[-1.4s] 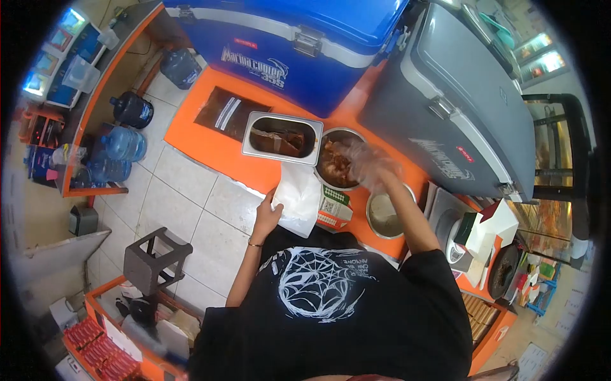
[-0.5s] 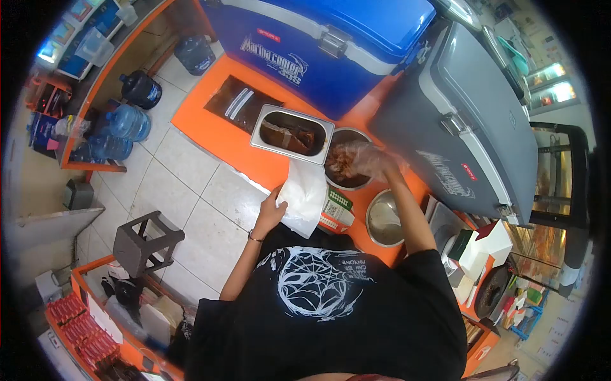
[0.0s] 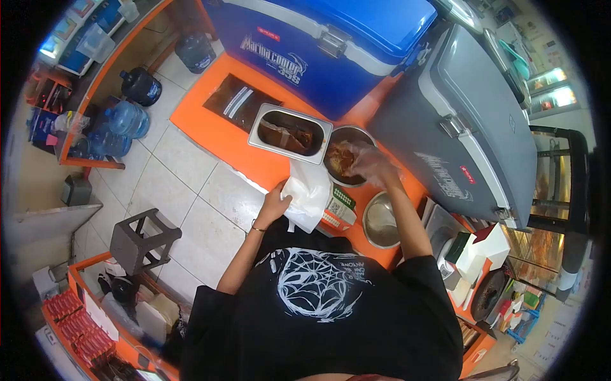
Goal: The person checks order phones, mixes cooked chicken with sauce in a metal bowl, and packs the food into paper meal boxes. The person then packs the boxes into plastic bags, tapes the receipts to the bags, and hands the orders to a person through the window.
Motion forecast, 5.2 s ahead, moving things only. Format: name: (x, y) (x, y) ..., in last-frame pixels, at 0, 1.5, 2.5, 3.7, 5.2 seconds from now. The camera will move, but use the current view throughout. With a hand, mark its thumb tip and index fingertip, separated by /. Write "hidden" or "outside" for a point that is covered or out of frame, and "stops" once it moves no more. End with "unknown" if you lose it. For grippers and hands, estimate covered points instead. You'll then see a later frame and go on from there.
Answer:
white paper liner: (307, 194) (310, 196) (309, 198) (295, 195) (302, 191)
sauced chicken pieces: (344, 159) (357, 165) (302, 191) (296, 194) (301, 190)
left hand: (290, 197)/(288, 178) (286, 203)/(284, 196) (297, 215)/(289, 214) (278, 169)/(272, 168) (345, 181)/(349, 182)
right hand: (349, 167)/(345, 146) (358, 171)/(357, 145) (301, 195)/(301, 182) (298, 198)/(296, 191) (350, 168)/(348, 158)

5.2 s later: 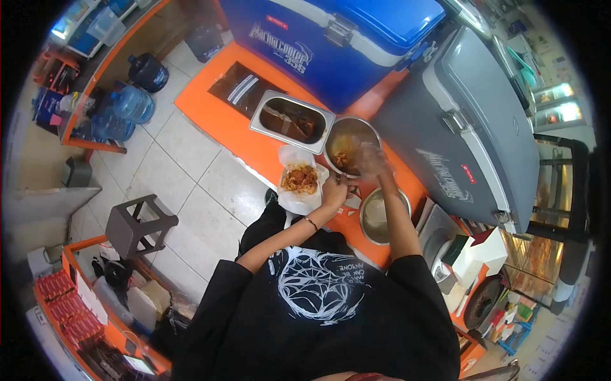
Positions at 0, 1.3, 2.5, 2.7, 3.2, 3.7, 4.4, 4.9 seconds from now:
white paper food box with orange lettering and green side: (311, 187) (311, 187) (311, 187) (311, 187) (314, 184) (317, 186) (301, 196) (282, 186)
white paper liner: (300, 183) (300, 183) (300, 183) (300, 183) (300, 183) (303, 184) (286, 173) (288, 166)
sauced chicken pieces: (300, 179) (294, 181) (315, 190) (319, 192) (319, 192) (307, 185) (291, 170) (288, 169)
left hand: (345, 173)/(349, 174) (261, 208)/(263, 219) (372, 147)/(380, 130) (370, 132)/(381, 118) (326, 184)/(324, 169) (303, 184)/(310, 162) (285, 221)/(302, 217) (255, 214)/(259, 202)
right hand: (350, 160)/(349, 151) (310, 193)/(305, 185) (380, 141)/(371, 132) (373, 149)/(364, 141) (326, 227)/(331, 207) (314, 192)/(326, 189) (308, 230)/(303, 225) (295, 220)/(293, 207)

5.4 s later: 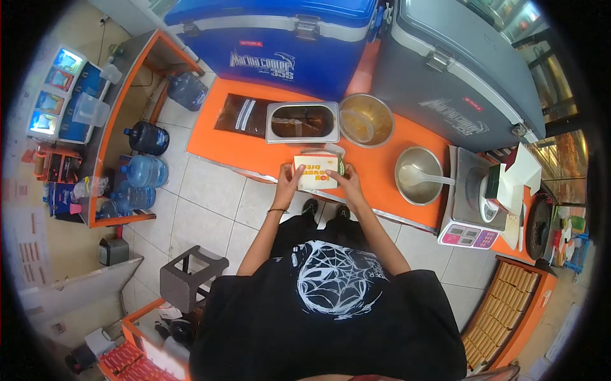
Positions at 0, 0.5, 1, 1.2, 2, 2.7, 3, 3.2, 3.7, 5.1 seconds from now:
white paper food box with orange lettering and green side: (316, 171) (322, 171) (383, 211) (431, 232) (539, 250) (553, 238) (555, 233) (556, 230) (560, 248) outside
paper receipt: hidden hidden hidden hidden (555, 258) (555, 261) (562, 252) (558, 248) hidden outside
red and white meal box of rice and fried chicken: hidden hidden hidden (561, 237) (561, 237) (561, 237) (561, 237) (561, 235) (561, 251) outside
left hand: (303, 168)/(298, 167) (313, 169)/(309, 154) (381, 217)/(384, 199) (436, 235)/(436, 225) (546, 256)/(542, 251) (559, 243)/(556, 237) (561, 238)/(558, 231) (561, 236)/(558, 229) (561, 258)/(560, 249) outside
right hand: (328, 172)/(337, 169) (337, 171)/(338, 162) (425, 240)/(442, 222) (482, 270)/(487, 257) (551, 262)/(550, 265) (556, 261)/(555, 255) (563, 247)/(560, 245) (563, 239)/(560, 236) (559, 248)/(555, 242) outside

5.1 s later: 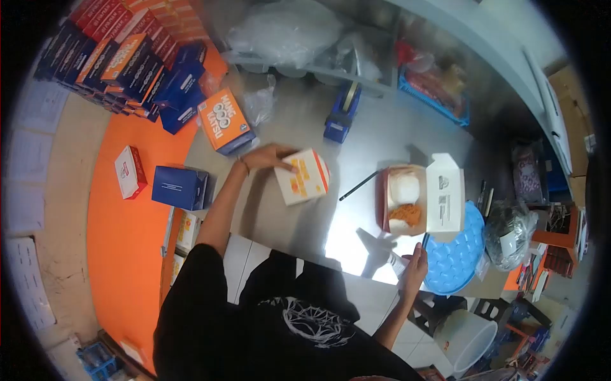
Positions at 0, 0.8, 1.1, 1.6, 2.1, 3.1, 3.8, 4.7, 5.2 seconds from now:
white paper food box with orange lettering and green side: (303, 176) (289, 148) stops
paper receipt: (398, 264) (324, 213) (315, 221) (318, 221) (322, 219) (323, 217) (323, 219) (338, 201) (338, 201)
red and white meal box of rice and fried chicken: (418, 200) (418, 200) (418, 200) (418, 200) (418, 200) (418, 200) (418, 200) (416, 196) (403, 224)
thin black pen: (358, 186) (358, 186) (358, 186) (355, 182) (345, 243) (326, 235) (342, 221) (357, 191) (357, 191)
left hand: (295, 173)/(299, 156) (259, 128)/(266, 125) (307, 237)/(307, 219) (314, 246)/(313, 215) (319, 242)/(317, 212) (319, 242)/(314, 207) (320, 244)/(315, 207) (408, 179)/(404, 157) (378, 219)/(397, 203)
right hand: (417, 245)/(416, 243) (336, 214)/(343, 208) (336, 224)/(349, 220) (347, 198)/(355, 190) (349, 232)/(336, 243) (330, 241)/(330, 235) (338, 232)/(337, 217) (441, 222)/(452, 217) (433, 242)/(437, 235)

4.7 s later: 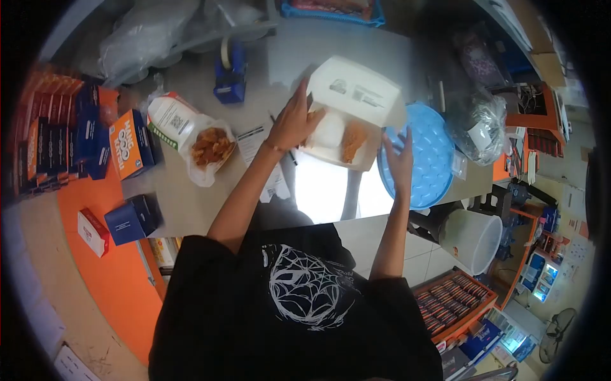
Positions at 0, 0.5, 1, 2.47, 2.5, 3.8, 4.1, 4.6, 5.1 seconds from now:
white paper food box with orange lettering and green side: (191, 133) (191, 133) (191, 133) (191, 133) (191, 135) (217, 157) (219, 169) (230, 181) (234, 171)
white paper liner: (209, 152) (209, 152) (209, 152) (209, 152) (211, 149) hidden (216, 150) (225, 160) hidden
red and white meal box of rice and fried chicken: (346, 119) (345, 153) (346, 161) (336, 157) stops
left hand: (318, 107)/(305, 86) (306, 163)/(317, 139) (334, 189)/(318, 160) (243, 176)/(231, 159) (212, 162)/(195, 152) (194, 167)/(192, 156) (198, 189)/(199, 176) (202, 203)/(205, 185) (203, 179)/(203, 178)
right hand: (384, 137)/(397, 127) (384, 162)/(386, 152) (376, 188)/(384, 158) (338, 193)/(340, 175) (336, 191)/(338, 173) (213, 168)/(224, 154) (216, 190)/(225, 173) (219, 212)/(219, 186) (234, 174)/(239, 164)

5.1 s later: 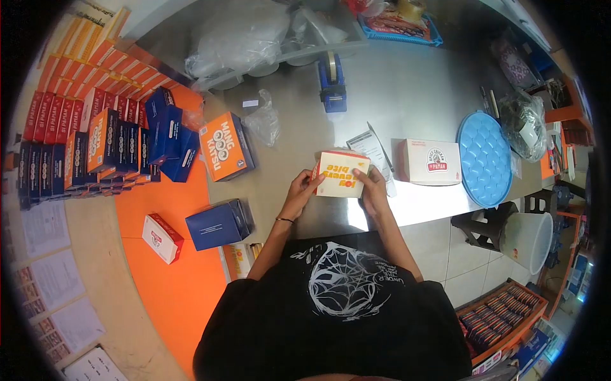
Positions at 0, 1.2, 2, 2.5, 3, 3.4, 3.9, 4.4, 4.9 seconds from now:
white paper food box with orange lettering and green side: (342, 174) (332, 181) (334, 184) (337, 181) (335, 183) (336, 179) (339, 187) (332, 177) (324, 159)
left hand: (323, 177)/(319, 178) (323, 175)/(319, 160) (322, 172)/(318, 168) (324, 167)/(313, 156) (322, 169)/(313, 158) (320, 164)/(314, 152) (334, 175)/(329, 159) (315, 161)/(318, 145) (237, 36)/(227, 32)
right hand: (356, 172)/(357, 164) (346, 180)/(346, 164) (346, 177)/(345, 157) (350, 172)/(356, 149) (345, 167)/(348, 165) (352, 160)/(351, 159) (345, 170)/(342, 166) (336, 161)/(333, 145) (239, 37)/(240, 35)

